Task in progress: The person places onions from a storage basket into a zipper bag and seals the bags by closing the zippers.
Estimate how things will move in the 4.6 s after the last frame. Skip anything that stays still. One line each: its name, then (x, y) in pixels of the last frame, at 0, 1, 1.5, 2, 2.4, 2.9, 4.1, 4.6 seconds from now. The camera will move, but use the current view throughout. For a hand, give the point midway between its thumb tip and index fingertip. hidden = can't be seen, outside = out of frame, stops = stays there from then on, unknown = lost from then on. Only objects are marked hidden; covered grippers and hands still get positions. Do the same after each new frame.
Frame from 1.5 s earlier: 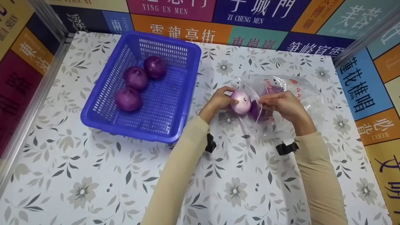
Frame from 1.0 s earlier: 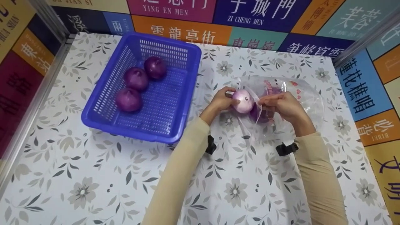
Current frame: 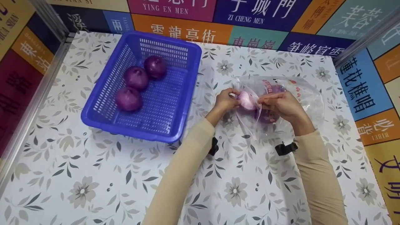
left hand: (244, 96) (245, 94) (247, 86) (246, 74) (242, 68) (234, 62) (203, 46) (184, 47)

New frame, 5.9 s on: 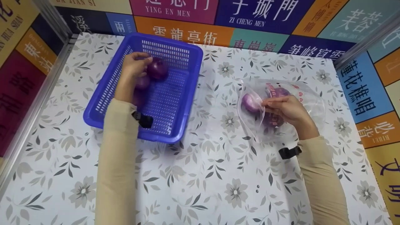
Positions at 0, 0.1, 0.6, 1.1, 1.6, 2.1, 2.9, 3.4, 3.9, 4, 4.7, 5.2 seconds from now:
dark purple onion: (157, 69) (157, 69) (157, 69) (157, 69) (158, 69) (162, 70) (165, 71) (172, 72) (172, 72) (172, 72) (174, 73) (176, 73)
left hand: (155, 56) (153, 57) (155, 59) (158, 59) (160, 61) (161, 63) (162, 64) (168, 65) (166, 64) (166, 64) (168, 64) (172, 66)

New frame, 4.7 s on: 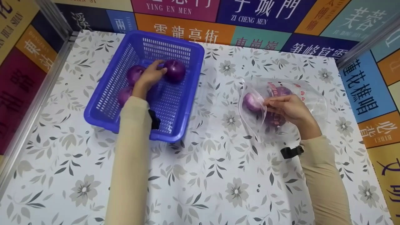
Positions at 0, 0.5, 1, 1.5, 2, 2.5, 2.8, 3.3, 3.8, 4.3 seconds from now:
left hand: (169, 63) (173, 65) (174, 65) (175, 65) (178, 65) (179, 65) (179, 64) (177, 67) (178, 69) (180, 69)

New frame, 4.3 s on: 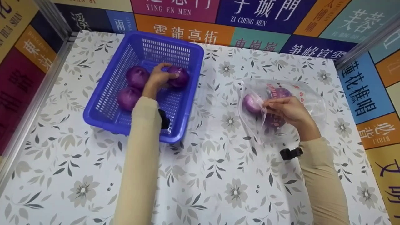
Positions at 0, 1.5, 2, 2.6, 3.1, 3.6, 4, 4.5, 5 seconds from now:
dark purple onion: (178, 77) (176, 74) (175, 67) (178, 57) (184, 56) (193, 57) (199, 59) (208, 63) (215, 67)
left hand: (179, 70) (178, 66) (178, 59) (180, 49) (186, 48) (195, 48) (201, 51) (211, 54) (216, 59)

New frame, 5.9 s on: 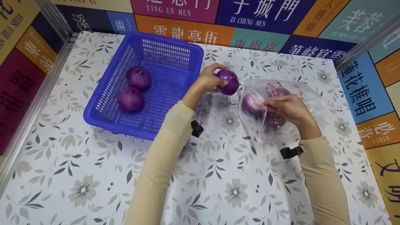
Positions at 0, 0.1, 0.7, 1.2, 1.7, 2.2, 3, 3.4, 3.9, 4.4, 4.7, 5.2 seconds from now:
dark purple onion: (227, 83) (229, 85) (235, 94) (238, 100) (240, 105) (243, 107) (249, 109) (251, 110) stops
left hand: (230, 75) (232, 77) (239, 87) (241, 92) (240, 96) (243, 99) (246, 102) (249, 104) stops

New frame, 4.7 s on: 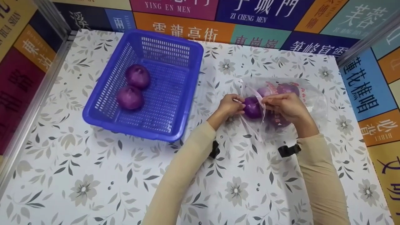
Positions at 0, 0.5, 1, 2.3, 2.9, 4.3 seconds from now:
left hand: (249, 102) (250, 103) (247, 98) (243, 70) (233, 53) (171, 48)

